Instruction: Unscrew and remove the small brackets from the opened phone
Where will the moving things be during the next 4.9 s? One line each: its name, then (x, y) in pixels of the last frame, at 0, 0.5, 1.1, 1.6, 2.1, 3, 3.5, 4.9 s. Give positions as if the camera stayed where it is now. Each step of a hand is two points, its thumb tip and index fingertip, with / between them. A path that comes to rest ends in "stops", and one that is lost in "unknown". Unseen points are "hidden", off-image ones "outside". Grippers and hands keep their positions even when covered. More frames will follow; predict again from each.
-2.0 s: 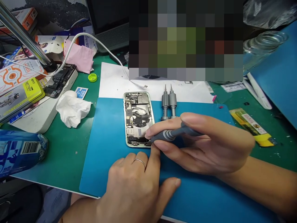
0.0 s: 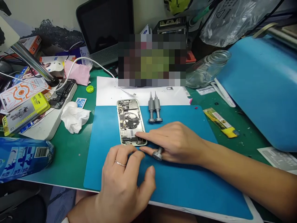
small black and silver phone part: (141, 141) hidden hidden (142, 141) (140, 140) (140, 142) (140, 145) (134, 150)
left hand: (146, 162)/(146, 156) (149, 159)/(142, 138) (153, 160)/(143, 137) (151, 160)/(141, 138) (149, 161)/(146, 146) (155, 166)/(151, 150) (153, 169)/(148, 154) (138, 162)/(139, 157)
right hand: (142, 146)/(138, 136) (142, 143)/(145, 143) (143, 143)/(145, 144) (142, 144)/(139, 140) (144, 145)/(141, 141) (147, 145)/(144, 146) (145, 145)/(140, 145) (146, 156)/(138, 130)

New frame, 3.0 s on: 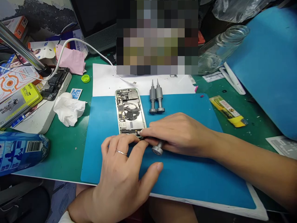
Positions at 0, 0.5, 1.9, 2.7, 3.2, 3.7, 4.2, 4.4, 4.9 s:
gray precision screwdriver: (158, 148) (158, 147) (164, 145) (156, 136) (166, 110) (171, 104) (182, 125) (210, 105) (173, 100)
small black and silver phone part: (139, 134) (138, 138) (134, 145) (101, 117) (101, 114) stops
left hand: (155, 159)/(150, 142) (153, 162)/(148, 146) (137, 155)/(137, 150) (103, 124)/(95, 119) (130, 151)/(122, 128) (131, 158)/(124, 133) (133, 157)/(127, 134) stops
right hand: (147, 137)/(143, 138) (144, 136)/(139, 136) (145, 149)/(137, 120) (150, 132)/(140, 119) (156, 116)/(156, 103) (153, 113)/(163, 90) (162, 124)/(153, 121) (181, 101)/(173, 101) (180, 97)/(167, 102)

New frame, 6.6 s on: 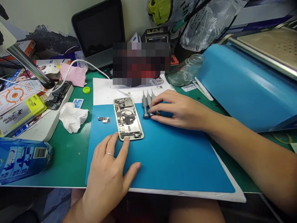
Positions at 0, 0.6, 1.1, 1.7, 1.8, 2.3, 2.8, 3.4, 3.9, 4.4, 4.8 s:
gray precision screwdriver: (149, 102) (149, 102) (149, 102) (149, 102) (149, 102) (149, 102) (149, 102) (149, 102) (152, 111) (157, 112) (157, 112)

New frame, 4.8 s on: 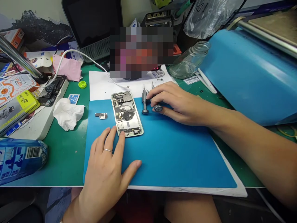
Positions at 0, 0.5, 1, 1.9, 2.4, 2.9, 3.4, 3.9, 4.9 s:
gray precision screwdriver: (156, 107) (170, 91) (157, 93) (130, 133) (131, 119) (132, 110) (126, 115) (126, 116) (124, 117)
left hand: (136, 157)/(125, 132) (137, 158)/(125, 132) (136, 159)/(124, 134) (131, 158)/(133, 139) (130, 158)/(128, 136) (133, 156)/(123, 134) (137, 159)/(124, 133) stops
right hand: (154, 107)/(153, 110) (165, 96)/(162, 87) (156, 92)/(162, 64) (140, 151)/(134, 132) unknown

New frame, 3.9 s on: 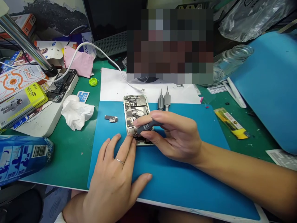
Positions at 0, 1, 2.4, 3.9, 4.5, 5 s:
right hand: (142, 133)/(154, 115) (142, 135)/(145, 123) (145, 134)/(152, 119) (145, 130)/(158, 110) (144, 132)/(156, 113) (145, 135)/(149, 118)

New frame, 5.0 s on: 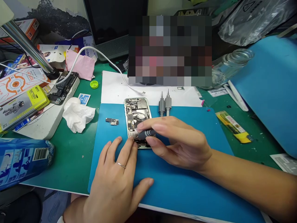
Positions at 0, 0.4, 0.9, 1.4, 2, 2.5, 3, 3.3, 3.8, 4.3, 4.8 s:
right hand: (147, 139)/(151, 123) (144, 139)/(144, 130) (145, 138)/(144, 125) (141, 140)/(142, 132) (142, 140)/(142, 129) (144, 137)/(143, 128) (141, 140)/(142, 131) (144, 138)/(143, 127) (145, 138)/(143, 126) (144, 137)/(155, 118) (144, 136)/(154, 116)

